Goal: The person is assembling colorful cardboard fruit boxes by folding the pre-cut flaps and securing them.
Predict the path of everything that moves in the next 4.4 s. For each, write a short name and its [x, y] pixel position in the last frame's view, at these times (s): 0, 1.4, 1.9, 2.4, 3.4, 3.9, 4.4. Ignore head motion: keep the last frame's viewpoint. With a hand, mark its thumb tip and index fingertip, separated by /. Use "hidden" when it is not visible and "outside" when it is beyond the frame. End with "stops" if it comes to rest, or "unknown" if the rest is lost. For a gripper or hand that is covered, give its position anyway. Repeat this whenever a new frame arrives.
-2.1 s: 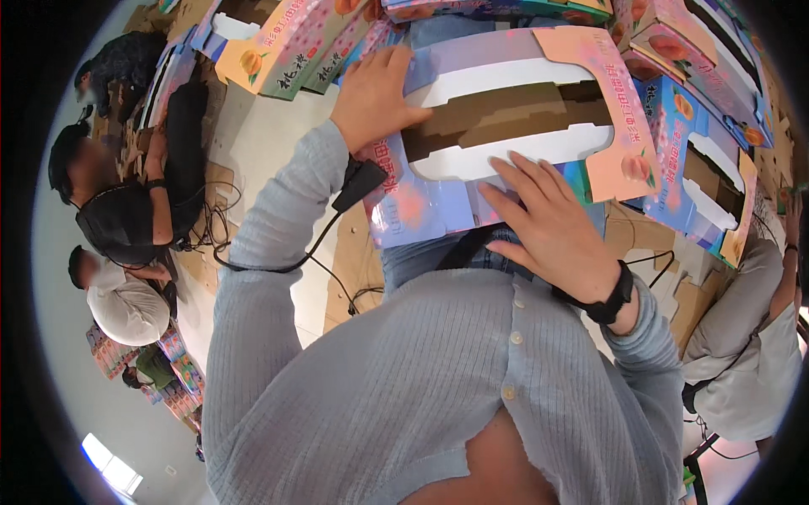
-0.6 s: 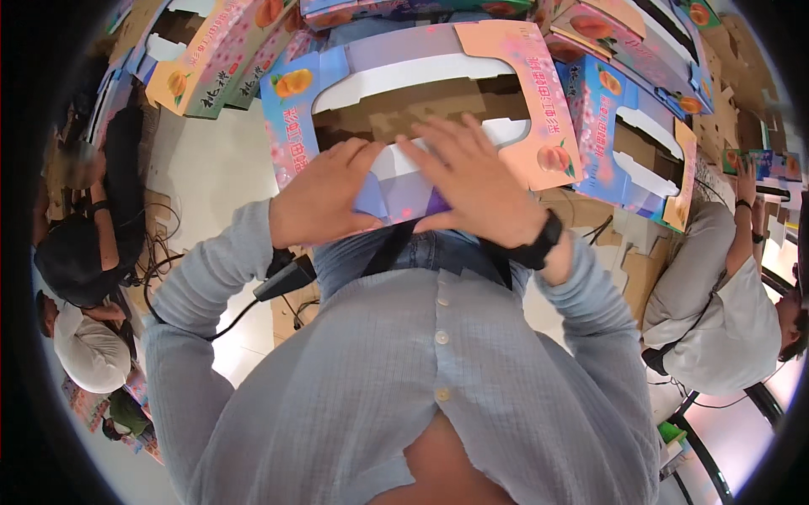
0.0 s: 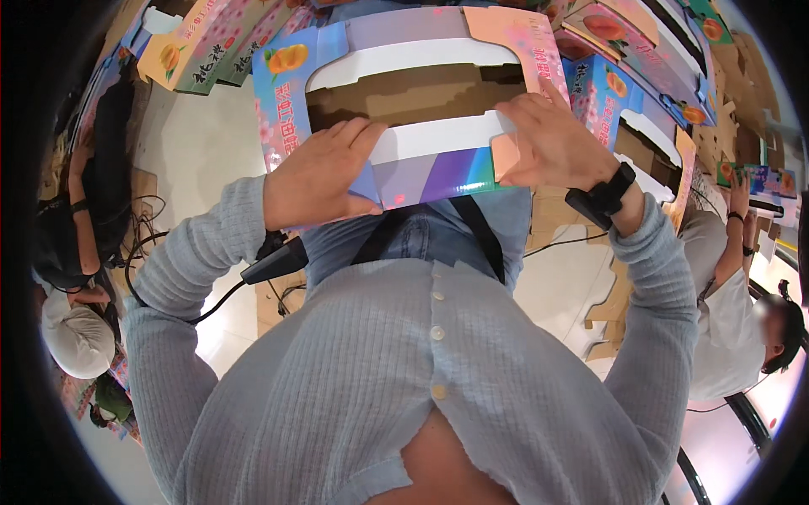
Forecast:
colorful cardboard peach box: [411, 107] [395, 136] [394, 132] [398, 75] [422, 48] [410, 52] [403, 50]
left hand: [367, 209]/[383, 128] [246, 202]/[216, 132] [224, 116]/[222, 95] [224, 55]/[230, 55] [333, 127]/[336, 4] [335, 124]/[342, 18] [363, 116]/[353, 24]
right hand: [510, 181]/[501, 108] [630, 151]/[621, 110] [644, 125]/[623, 90] [638, 56]/[614, 55] [556, 122]/[587, 31] [559, 124]/[579, 37] [572, 126]/[597, 47]

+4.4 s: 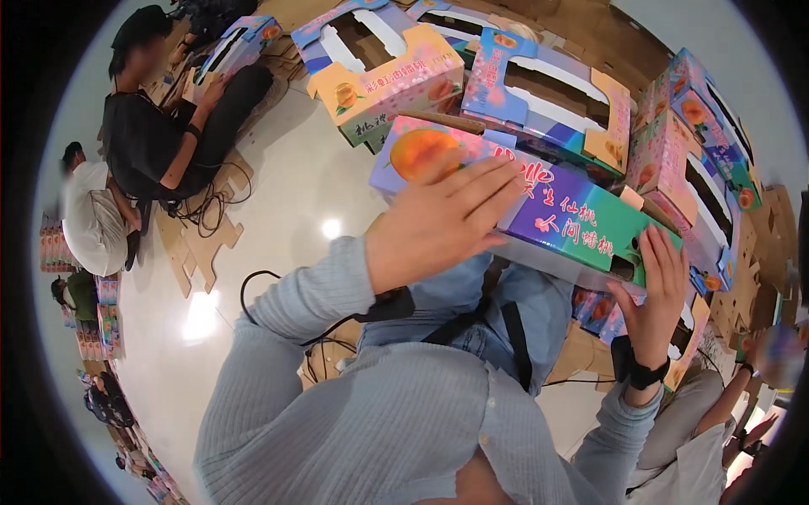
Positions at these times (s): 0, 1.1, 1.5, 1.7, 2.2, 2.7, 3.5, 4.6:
colorful cardboard peach box: [531, 205] [540, 194] [523, 220] [519, 225] [506, 246] [516, 250] [516, 256] [516, 259]
left hand: [492, 240]/[519, 181] [392, 131]/[411, 88] [380, 225]/[375, 120] [389, 261]/[371, 148] [384, 306]/[406, 271] [523, 288]/[550, 253] [567, 303]/[556, 292] [564, 305]/[552, 294]
right hand: [615, 286]/[647, 232] [686, 264]/[669, 230] [672, 285]/[654, 266] [660, 290]/[661, 250] [597, 334]/[616, 286] [586, 333]/[627, 298] [557, 330]/[542, 315] [558, 324]/[548, 307]

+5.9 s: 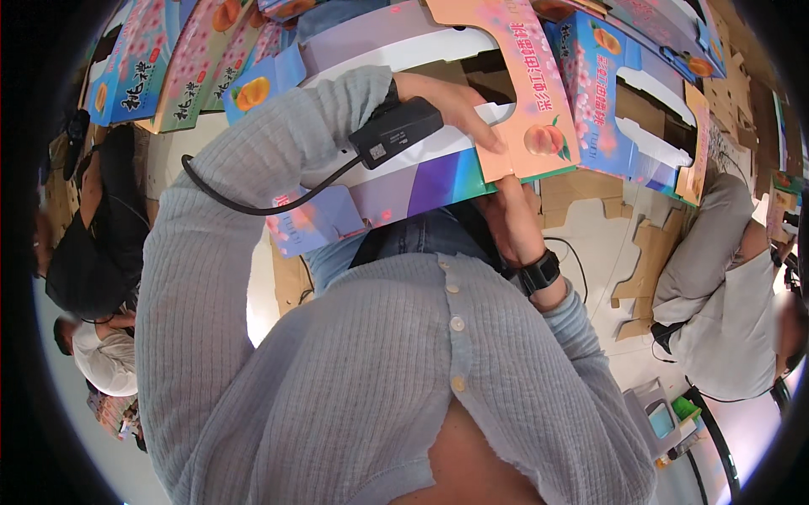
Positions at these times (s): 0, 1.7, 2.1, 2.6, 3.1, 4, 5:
colorful cardboard peach box: [411, 121] [412, 129] [406, 109] [395, 101] [400, 96] [411, 101] [407, 102]
left hand: [504, 154]/[492, 150] [507, 159]/[502, 155] [474, 143]/[459, 108] [385, 203]/[383, 94] [394, 193]/[394, 102] [423, 173]/[420, 163] [424, 171]/[414, 163]
right hand: [502, 168]/[486, 152] [508, 166]/[495, 152] [525, 148]/[503, 140] [530, 125]/[501, 121] [410, 188]/[416, 159] [434, 174]/[425, 153] [424, 178]/[423, 154]

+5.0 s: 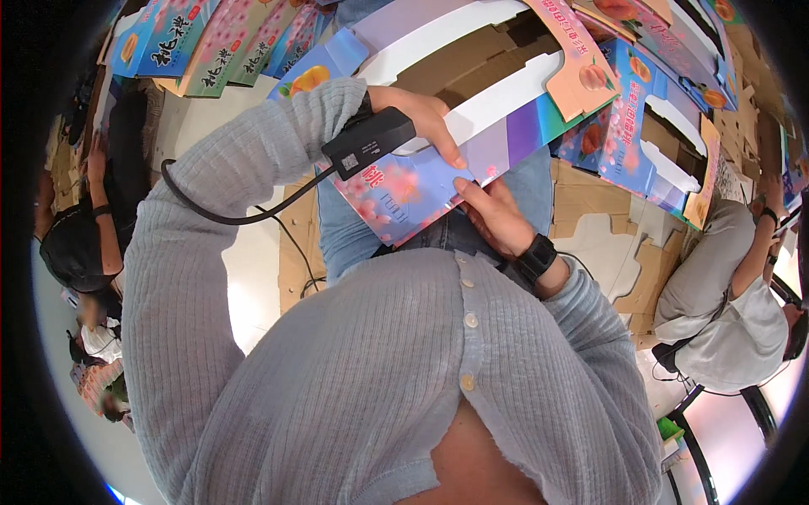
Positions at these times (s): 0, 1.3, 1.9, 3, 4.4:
colorful cardboard peach box: [449, 101] [447, 118] [444, 127] [443, 146] [441, 137]
left hand: [462, 170]/[448, 162] [519, 145]/[491, 129] [538, 165]/[524, 156] [522, 207]/[509, 209] [512, 222]/[493, 210]
right hand: [457, 178]/[454, 154] [560, 212]/[573, 160] [546, 198]/[557, 137] [528, 255]/[514, 228] [511, 249]/[531, 182]

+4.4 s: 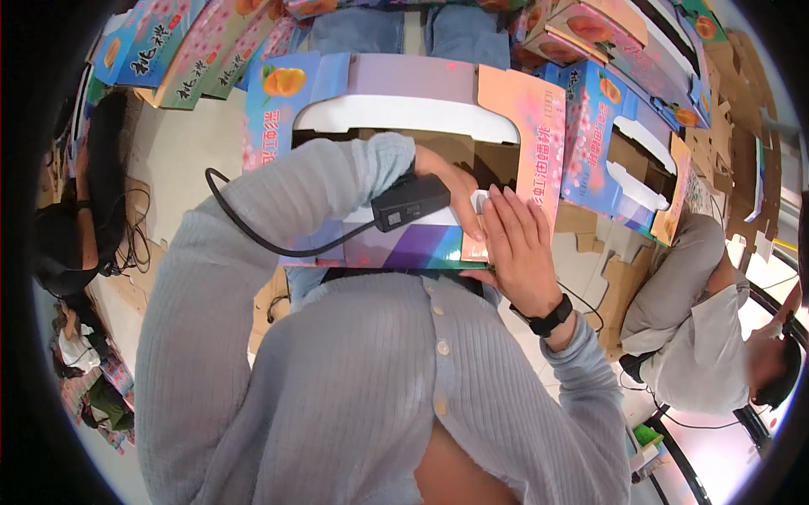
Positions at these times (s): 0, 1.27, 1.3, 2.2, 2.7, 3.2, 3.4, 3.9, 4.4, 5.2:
left hand: [473, 242]/[455, 230] [358, 253]/[366, 163] [355, 252]/[363, 164] [326, 236]/[361, 163] [350, 195]/[378, 114] [345, 130]/[340, 51] [341, 124]/[340, 55] [360, 123]/[358, 41] [382, 125]/[393, 49] [321, 122]/[322, 47]
right hand: [472, 269]/[491, 204] [462, 262]/[480, 176] [462, 261]/[480, 176] [473, 248]/[475, 172] [489, 189]/[488, 123] [490, 140]/[493, 66] [488, 136]/[488, 69] [474, 130]/[485, 53] [446, 127]/[453, 58] [505, 132]/[517, 61]

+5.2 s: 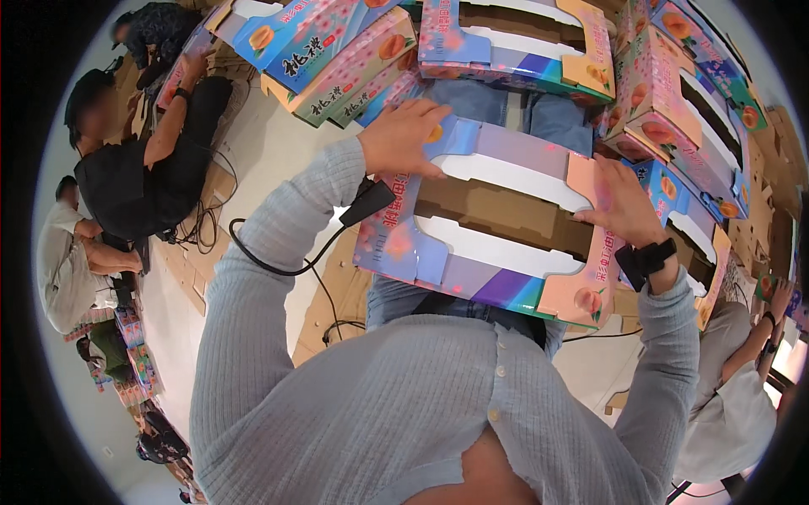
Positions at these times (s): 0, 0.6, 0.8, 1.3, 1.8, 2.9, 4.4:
left hand: [434, 175]/[446, 109] [403, 164]/[389, 104] [413, 139]/[410, 104] [413, 116]/[422, 108] [393, 111]/[399, 102] [449, 179]/[468, 113] [424, 294]/[465, 219]
right hand: [582, 217]/[599, 156] [608, 225]/[628, 189] [625, 203]/[626, 184] [622, 188]/[616, 175] [624, 199]/[622, 181] [568, 210]/[582, 148] [536, 326]/[563, 247]

